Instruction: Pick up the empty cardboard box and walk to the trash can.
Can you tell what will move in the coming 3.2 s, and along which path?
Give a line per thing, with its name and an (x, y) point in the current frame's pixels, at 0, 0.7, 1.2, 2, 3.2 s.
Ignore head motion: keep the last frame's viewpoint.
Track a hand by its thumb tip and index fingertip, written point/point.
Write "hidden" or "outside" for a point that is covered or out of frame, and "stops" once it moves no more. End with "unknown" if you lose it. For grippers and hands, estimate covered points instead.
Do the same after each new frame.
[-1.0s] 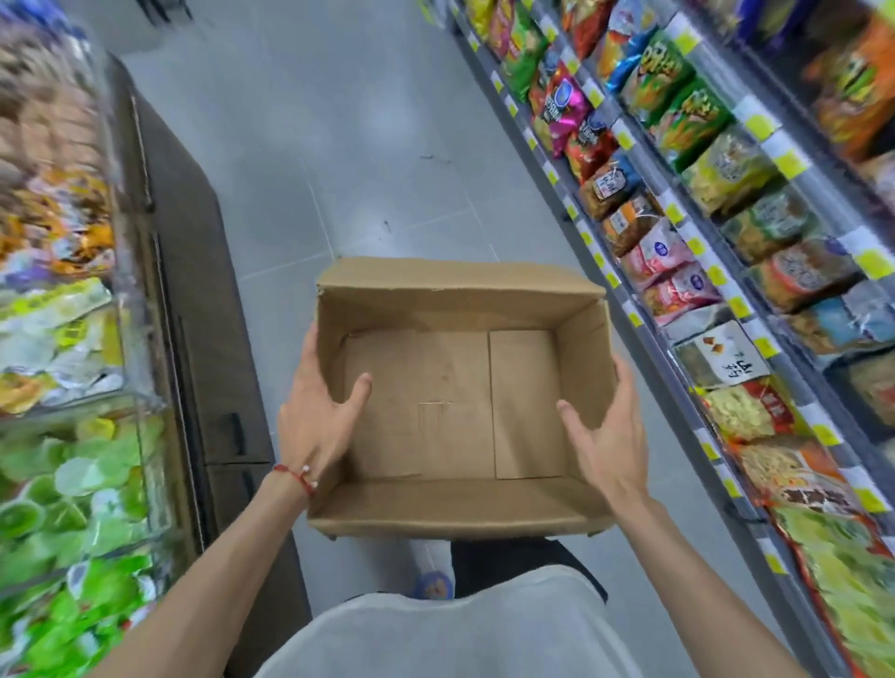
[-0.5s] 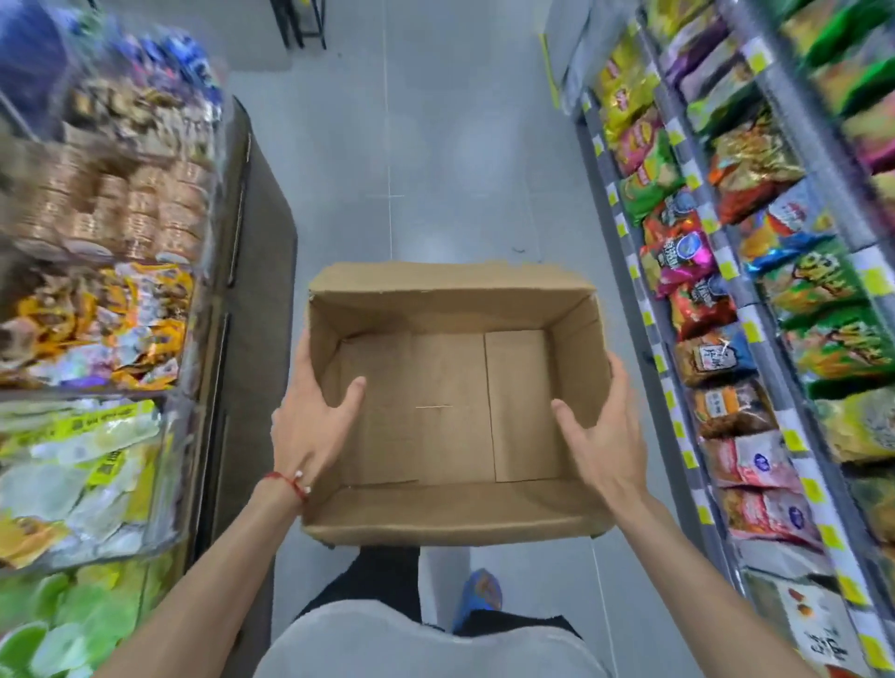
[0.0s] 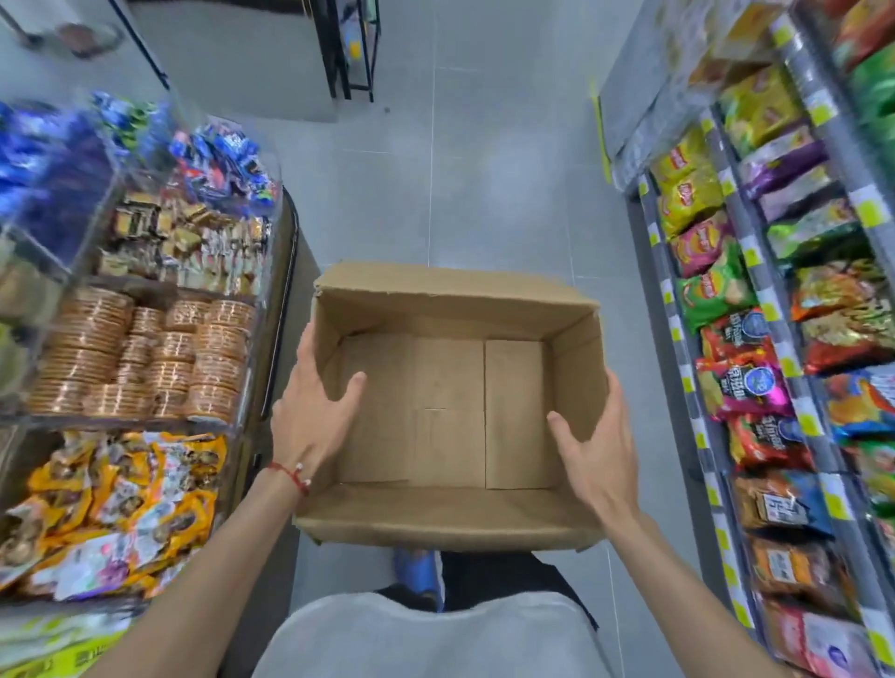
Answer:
empty brown cardboard box: (452, 407) (417, 116) (356, 12) outside (274, 126)
left hand: (361, 373)/(310, 319) (354, 103)/(309, 63) (302, 14)/outside (251, 10)/(201, 7) (298, 135)/(293, 158)
right hand: (553, 412)/(611, 367) (489, 116)/(522, 86) (417, 3)/outside outside (267, 100)/(242, 95)

